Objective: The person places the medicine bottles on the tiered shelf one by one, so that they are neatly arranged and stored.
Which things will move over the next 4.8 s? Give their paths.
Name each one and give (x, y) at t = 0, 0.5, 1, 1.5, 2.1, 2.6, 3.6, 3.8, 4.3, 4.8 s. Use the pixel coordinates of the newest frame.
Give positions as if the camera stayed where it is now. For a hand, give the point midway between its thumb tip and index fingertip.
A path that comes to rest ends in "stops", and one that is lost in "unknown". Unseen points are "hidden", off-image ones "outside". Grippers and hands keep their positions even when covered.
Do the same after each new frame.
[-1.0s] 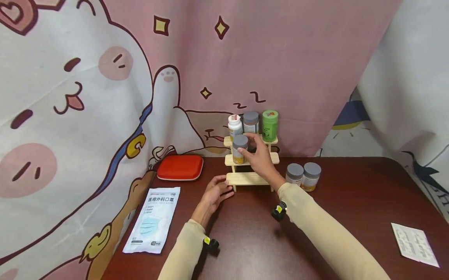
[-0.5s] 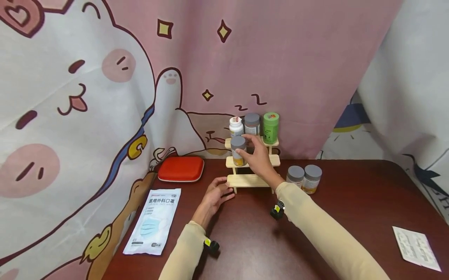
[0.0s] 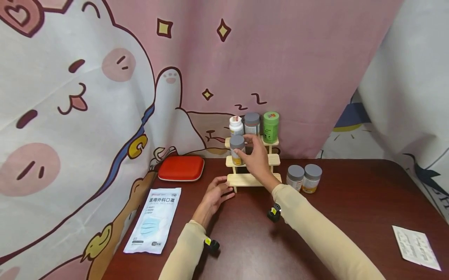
gray-capped medicine bottle with yellow label: (311, 179) (311, 179) (311, 179) (311, 179) (311, 179) (310, 178) (312, 178) (316, 173) (313, 156) (294, 149)
right hand: (244, 143) (249, 145) (264, 143) (291, 140) (314, 152) (318, 168) (320, 171) (324, 165) (322, 149) (303, 142)

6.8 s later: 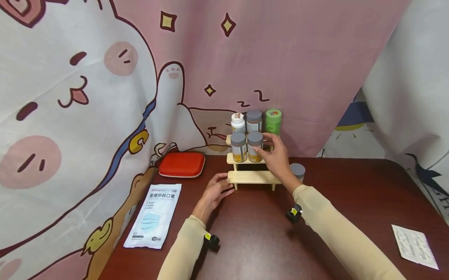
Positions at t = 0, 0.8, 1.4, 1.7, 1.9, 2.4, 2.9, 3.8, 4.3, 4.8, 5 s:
gray-capped medicine bottle with yellow label: (297, 173) (297, 173) (297, 173) (297, 173) (297, 173) (295, 178) (295, 178) (297, 170) (296, 157) (290, 147) (286, 146)
right hand: (263, 141) (287, 147) (303, 164) (308, 169) (309, 171) (308, 172) (304, 170) (303, 164) (302, 152) (295, 141) (292, 139)

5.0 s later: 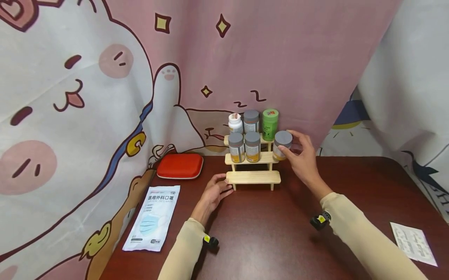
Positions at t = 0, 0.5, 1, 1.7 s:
gray-capped medicine bottle with yellow label: (282, 145) (275, 147) (273, 146) (271, 146)
right hand: (289, 139) (282, 139) (280, 137) (283, 143)

